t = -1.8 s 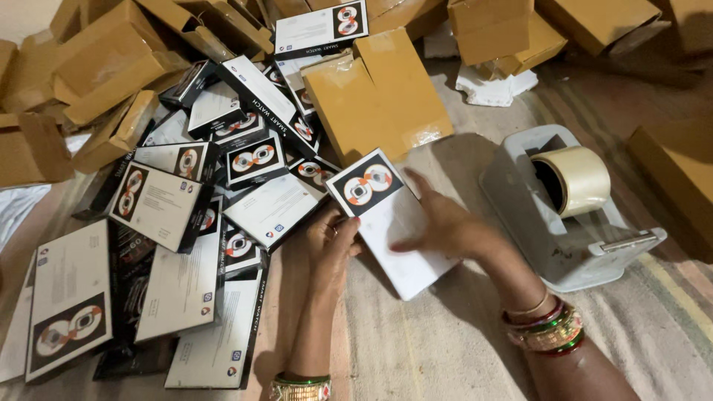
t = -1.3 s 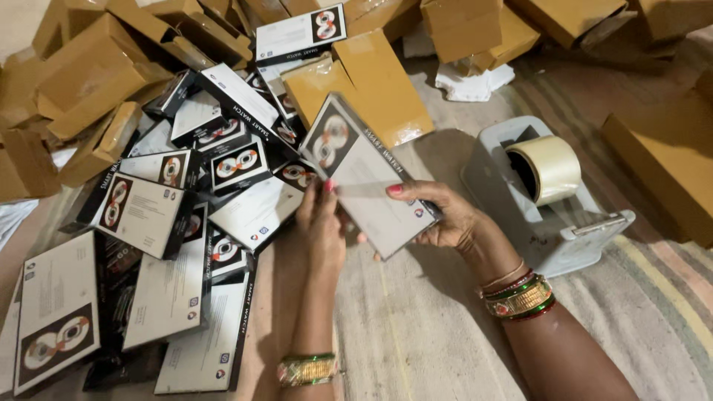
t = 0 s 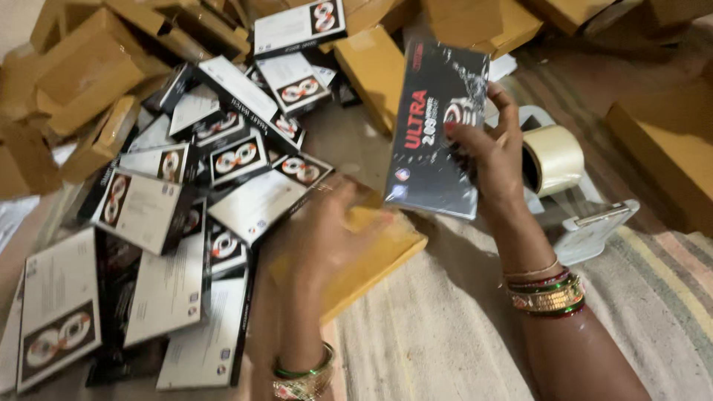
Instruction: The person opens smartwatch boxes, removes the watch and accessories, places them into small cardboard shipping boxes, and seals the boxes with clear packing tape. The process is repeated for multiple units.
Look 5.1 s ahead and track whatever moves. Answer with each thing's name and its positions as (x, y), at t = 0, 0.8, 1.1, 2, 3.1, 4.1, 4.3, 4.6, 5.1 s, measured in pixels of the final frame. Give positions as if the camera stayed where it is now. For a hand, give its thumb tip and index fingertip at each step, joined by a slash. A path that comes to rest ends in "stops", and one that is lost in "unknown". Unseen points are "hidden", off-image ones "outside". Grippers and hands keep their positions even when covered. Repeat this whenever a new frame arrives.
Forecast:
black and white smartwatch box: (438, 129) (445, 150) (454, 134) (445, 122) (378, 170) hidden hidden hidden hidden
small brown cardboard shipping box: (348, 254) (343, 255) (358, 247) (341, 239) (326, 247) (338, 243) (338, 244) (334, 248) (330, 263)
left hand: (382, 221)/(359, 201) (431, 252)/(380, 200) (420, 254)/(370, 179) (391, 232)/(341, 163) (395, 229)/(333, 155) (403, 240)/(353, 162) (405, 242)/(352, 160) (404, 244)/(360, 168) (400, 260)/(376, 204)
right hand: (454, 135)/(482, 90) (452, 136)/(541, 63) (464, 127)/(560, 66) (465, 117)/(533, 89) (397, 165)/(418, 144) (393, 195)/(388, 184) (391, 205)/(391, 192) (384, 209)/(390, 208) (394, 223)/(398, 228)

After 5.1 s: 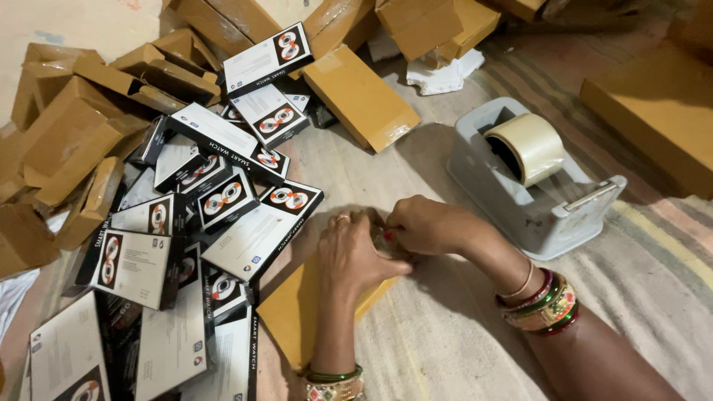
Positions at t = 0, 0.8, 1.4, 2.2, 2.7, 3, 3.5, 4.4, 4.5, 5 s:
small brown cardboard shipping box: (325, 290) (327, 287) (331, 288) (354, 275) (351, 268) (351, 269) (381, 262) (374, 282) stops
gray tape dispenser with tape roll: (531, 178) (531, 178) (474, 133) stops
strip of clear tape: hidden hidden hidden (504, 127) (496, 142) (486, 153) (505, 152) (391, 213) (390, 222) (392, 216)
left hand: (402, 269)/(369, 216) (410, 262)/(378, 219) (412, 264)/(380, 225) (440, 243)/(394, 202) (433, 237)/(392, 202) (410, 266)/(392, 200) (427, 227)/(354, 185) (426, 229)/(366, 193) (427, 226)/(363, 193) (424, 233)/(366, 194)
right hand: (389, 233)/(394, 238) (525, 225)/(600, 133) (464, 178)/(513, 120) (520, 134)/(522, 140) (514, 145)/(520, 156) (501, 163)/(505, 162) (534, 146)/(536, 145) (408, 209)/(402, 198) (410, 221)/(400, 213) (400, 200)/(414, 167)

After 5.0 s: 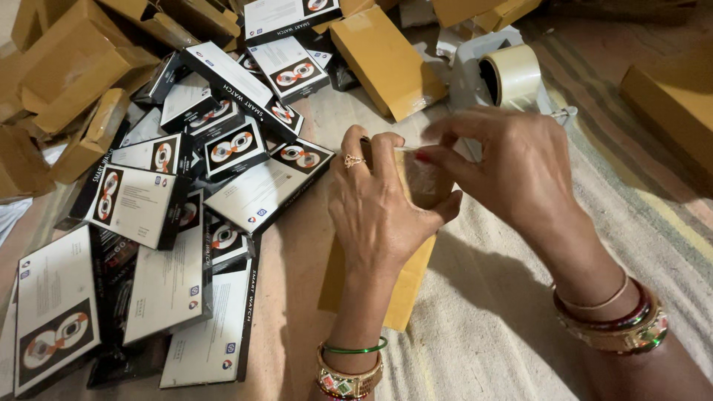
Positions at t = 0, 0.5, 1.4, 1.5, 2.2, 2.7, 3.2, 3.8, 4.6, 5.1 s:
small brown cardboard shipping box: (388, 239) (387, 238) (384, 258) (380, 254) (388, 236) (386, 228) (385, 234) (392, 232) (393, 233) (685, 69)
strip of clear tape: (417, 169) (413, 165) (393, 188) (394, 182) hidden hidden hidden hidden hidden hidden
left hand: (448, 193)/(394, 141) (433, 180)/(396, 139) (428, 233)/(369, 160) (412, 233)/(350, 171) (451, 256)/(408, 182) (446, 252)/(383, 177) (282, 187)/(317, 187) (316, 185)/(332, 191) (323, 188)/(330, 196) (296, 180)/(311, 182)
right hand: (429, 153)/(449, 117) (423, 164)/(416, 130) (413, 175)/(408, 163) (416, 171)/(412, 163) (426, 170)/(418, 159) (404, 205)/(403, 160) (410, 191)/(411, 155) (376, 249)/(356, 195) (416, 182)/(432, 167) outside

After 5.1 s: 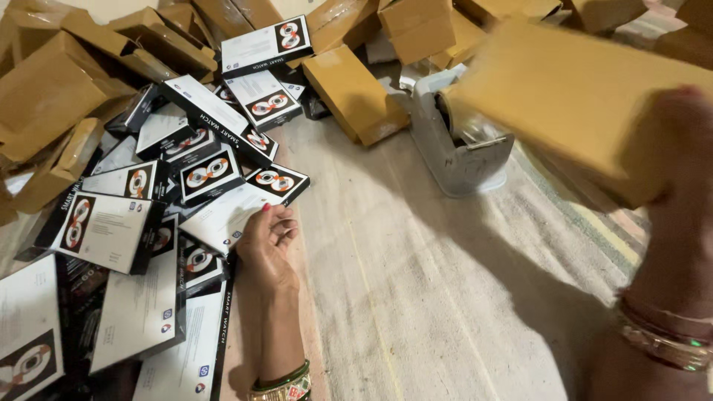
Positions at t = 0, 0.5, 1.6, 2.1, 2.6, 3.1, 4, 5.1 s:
small brown cardboard shipping box: (579, 109) (566, 126) stops
black smartwatch box lid: hidden hidden (299, 235) (302, 238) (318, 218) (334, 216) (364, 187) (386, 190)
white smartwatch box tray: (243, 208) (243, 208) (310, 189) (309, 244) (327, 223) (339, 222) (319, 223) (250, 229)
long orange watch strap: hidden hidden hidden hidden hidden hidden (313, 232) (361, 232)
short orange buckle strap: hidden hidden hidden hidden hidden hidden (302, 203) (344, 222)
left hand: (265, 209)/(280, 210) (301, 210)/(305, 213) (299, 220)/(301, 218) (299, 211)/(307, 201) (314, 213)/(317, 188) (327, 222)/(325, 190) (299, 202)/(317, 193) (229, 233)/(245, 185)

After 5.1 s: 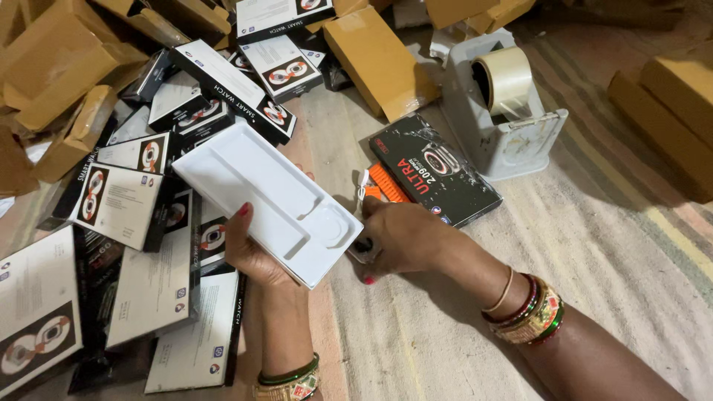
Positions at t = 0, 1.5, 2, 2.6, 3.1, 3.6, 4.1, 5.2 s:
white smartwatch box tray: (269, 204) (325, 201) (311, 203) (270, 204) (305, 204) (332, 201) (267, 211) (344, 207)
smartwatch body: (363, 245) (376, 195) (364, 221) (332, 217) (357, 225) (341, 220) (326, 216) (392, 248)
long orange watch strap: (388, 183) (388, 183) (388, 183) (388, 196) (380, 171) (317, 204) (261, 218) (343, 227)
short orange buckle strap: (373, 193) (373, 193) (373, 193) (373, 193) (373, 193) (373, 193) (373, 193) (319, 195)
left hand: (247, 207)/(265, 158) (303, 200)/(316, 176) (290, 201)/(306, 171) (251, 203)/(262, 171) (264, 191)/(295, 164) (274, 189)/(324, 162) (212, 204)/(235, 173) (286, 181)/(330, 159)
right hand: (370, 279)/(368, 246) (374, 191)/(367, 190) (366, 209)/(363, 200) (392, 203)/(389, 186) (404, 187)/(398, 165) (343, 225)/(333, 201) (378, 189)/(375, 170) (347, 197)/(351, 189)

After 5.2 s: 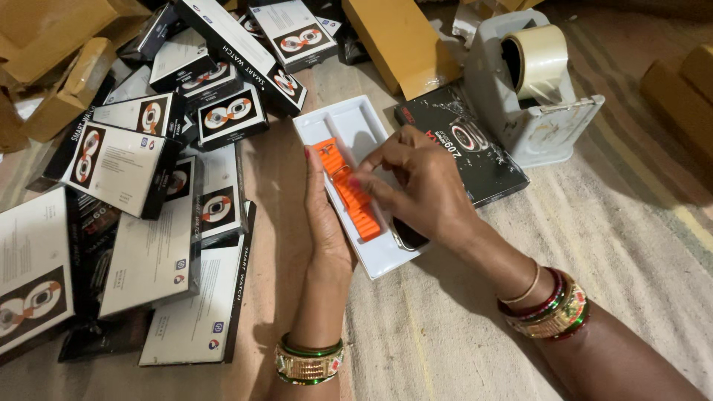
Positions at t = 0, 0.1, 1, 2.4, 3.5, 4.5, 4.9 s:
black smartwatch box lid: (463, 143) (463, 143) (463, 143) (463, 143) (349, 182) (409, 179) (431, 157)
white smartwatch box tray: (360, 186) (347, 182) (326, 184) (346, 186) (325, 200) (401, 188) (411, 176)
smartwatch body: (408, 232) (396, 217) (380, 209) hidden hidden hidden hidden
long orange watch strap: (356, 207) (339, 200) (326, 200) (352, 206) hidden hidden hidden
short orange buckle strap: (338, 169) (316, 164) (298, 172) (326, 171) hidden hidden hidden
white charging cable: hidden hidden (368, 122) (353, 145) hidden hidden hidden
white paper leaflet: (431, 219) (431, 219) (431, 219) (354, 168) hidden hidden hidden
left hand: (301, 153)/(347, 133) (282, 156)/(323, 133) (269, 165)/(300, 141) (296, 162)/(332, 141) (276, 166)/(316, 136) (315, 146)/(327, 146) (305, 96)/(293, 107)
right hand: (366, 174)/(370, 167) (379, 158)/(382, 155) (393, 153)/(391, 142) (367, 171)/(372, 165) (352, 224)/(368, 133) (406, 162)/(405, 148) (421, 149)/(419, 136)

